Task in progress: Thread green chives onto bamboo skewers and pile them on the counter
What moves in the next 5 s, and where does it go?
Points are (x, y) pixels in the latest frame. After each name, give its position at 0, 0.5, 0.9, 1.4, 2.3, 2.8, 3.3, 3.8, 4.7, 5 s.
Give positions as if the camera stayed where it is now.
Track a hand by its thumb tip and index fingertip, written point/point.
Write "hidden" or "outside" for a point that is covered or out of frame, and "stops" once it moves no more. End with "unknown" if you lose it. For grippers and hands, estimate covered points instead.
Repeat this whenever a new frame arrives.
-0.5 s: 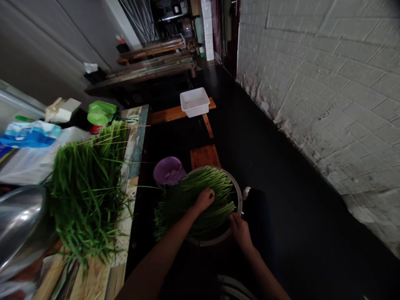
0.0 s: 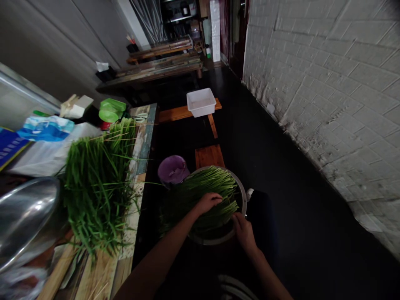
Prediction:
left hand: (221, 201)/(223, 199) (221, 192)/(223, 195) (223, 195)/(224, 196) (223, 195)/(223, 197) (226, 200)/(227, 201) (221, 189)/(223, 190) (223, 191)/(225, 190) (227, 195)/(228, 197) (226, 196)/(229, 196) (227, 193)/(228, 193)

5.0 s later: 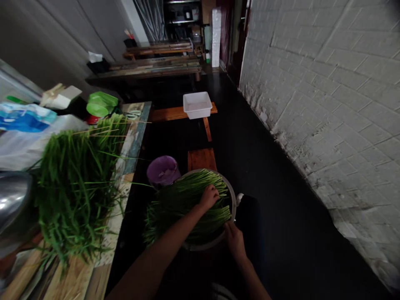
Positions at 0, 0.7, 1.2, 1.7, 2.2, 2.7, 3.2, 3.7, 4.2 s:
left hand: (218, 197)/(219, 197) (218, 197)/(219, 200) (220, 202)/(221, 205) (219, 199)/(219, 205) (220, 210)/(222, 209) (216, 189)/(217, 190) (214, 194)/(215, 194) (220, 194)/(221, 197) (219, 194)/(221, 198)
right hand: (226, 223)/(223, 230) (223, 217)/(220, 222) (225, 215)/(221, 220) (227, 220)/(223, 223) (223, 215)/(222, 222) (226, 220)/(223, 226) stops

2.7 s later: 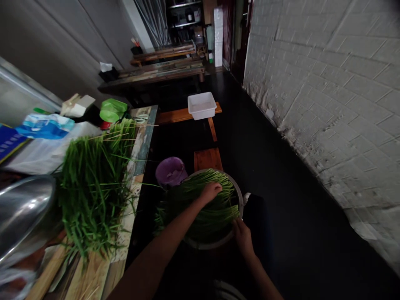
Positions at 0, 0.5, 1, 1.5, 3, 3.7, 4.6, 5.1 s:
left hand: (222, 189)/(223, 190) (220, 194)/(222, 194) (227, 194)/(228, 197) (226, 194)/(227, 198) (226, 192)/(224, 194) (226, 193)/(226, 196) (226, 194)/(228, 194) (228, 195)/(230, 195)

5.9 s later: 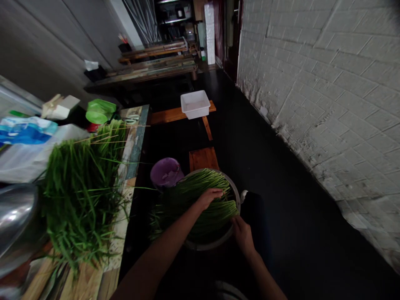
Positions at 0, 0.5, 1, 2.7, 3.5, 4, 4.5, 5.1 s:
bamboo skewer of green chives: (213, 217) (212, 214) (201, 198) (182, 186) (216, 223) (218, 223) (216, 219) (215, 219)
left hand: (224, 194)/(225, 193) (226, 199)/(227, 199) (200, 209)/(216, 195) (178, 218)/(181, 207) (215, 192)/(216, 192) (212, 188)/(214, 187) (222, 192)/(223, 191) (224, 192)/(225, 197)
right hand: (232, 218)/(231, 227) (233, 213)/(232, 220) (222, 195)/(227, 206) unknown

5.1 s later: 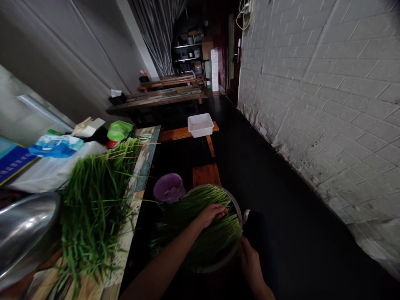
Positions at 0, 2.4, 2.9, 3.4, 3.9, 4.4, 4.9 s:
bamboo skewer of green chives: (217, 237) (87, 201) stops
thin bamboo skewer: hidden hidden hidden outside (228, 252) (240, 238) (240, 239)
left hand: (226, 207)/(227, 213) (49, 231)/(54, 223) unknown

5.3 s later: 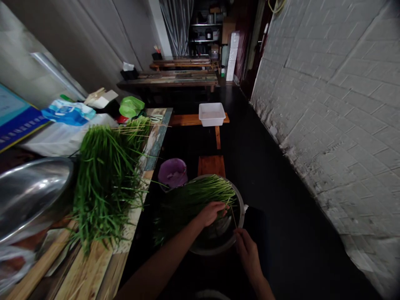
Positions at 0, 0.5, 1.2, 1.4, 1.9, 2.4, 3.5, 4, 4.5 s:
left hand: (227, 205)/(228, 207) (229, 205)/(230, 209) (228, 216)/(229, 218) (225, 205)/(226, 207) (225, 204)/(226, 205) (226, 205)/(229, 208) (227, 205)/(226, 206) (226, 205)/(225, 208) (223, 208)/(223, 211)

